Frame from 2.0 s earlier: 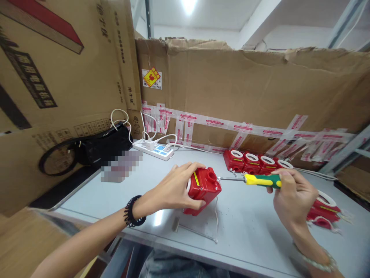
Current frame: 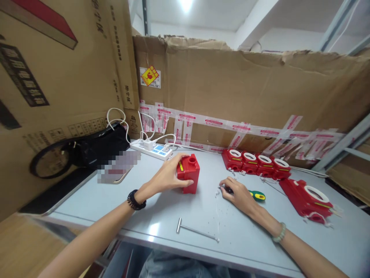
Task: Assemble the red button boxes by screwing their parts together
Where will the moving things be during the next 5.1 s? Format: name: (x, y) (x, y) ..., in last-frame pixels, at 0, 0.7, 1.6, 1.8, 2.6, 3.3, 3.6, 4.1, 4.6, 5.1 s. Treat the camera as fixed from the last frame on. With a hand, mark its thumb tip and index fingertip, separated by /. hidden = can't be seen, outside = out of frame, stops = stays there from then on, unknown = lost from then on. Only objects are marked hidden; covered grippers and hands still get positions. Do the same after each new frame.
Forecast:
red button box: (188, 174) (188, 174) (207, 180) (207, 180) (205, 177) (202, 173) (197, 169) (196, 167) (194, 166) (192, 166)
green and yellow screwdriver: (251, 195) (261, 197) (249, 210) (248, 213) (251, 218) (249, 210) (248, 203) (249, 194) (242, 182) (230, 185)
left hand: (191, 181)/(190, 157) (191, 181)/(190, 157) (200, 190)/(210, 168) (200, 190)/(210, 168) (203, 186)/(210, 168) (198, 185)/(202, 161) (198, 181)/(197, 158) (197, 179)/(195, 156) (192, 176)/(194, 155) (186, 174)/(193, 157)
right hand: (224, 188)/(220, 187) (227, 193)/(224, 190) (223, 184)/(223, 191) (222, 186)/(223, 194) (216, 184)/(221, 194) (229, 170)/(231, 185) (239, 171)/(243, 185) (241, 192)/(242, 194) (240, 189)/(233, 174) (229, 190)/(227, 184)

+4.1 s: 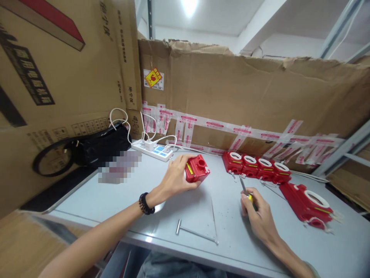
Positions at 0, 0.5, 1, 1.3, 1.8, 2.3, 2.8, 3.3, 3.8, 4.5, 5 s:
red button box: (197, 168) (195, 167) (193, 168) (194, 169) (195, 169) (195, 170) (191, 169) (190, 168) stops
green and yellow screwdriver: (249, 197) (242, 185) (231, 188) (229, 189) (231, 189) (231, 189) (224, 190) (226, 190) (227, 194) (226, 195) (222, 191)
left hand: (198, 181)/(196, 158) (193, 178)/(196, 157) (187, 176)/(194, 159) (188, 176)/(196, 159) (189, 176)/(197, 159) (189, 176)/(198, 160) (186, 172)/(199, 162) (186, 173)/(201, 165) (185, 172)/(200, 164) (185, 172)/(201, 168) (181, 171)/(198, 164)
right hand: (242, 195)/(242, 197) (240, 192)/(234, 177) (230, 193)/(227, 186) (229, 194)/(226, 188) (230, 195)/(227, 188) (231, 194)/(227, 188) (233, 194)/(222, 190) (227, 193)/(225, 189) (227, 195)/(231, 203) (224, 198)/(224, 195) (219, 194)/(222, 188)

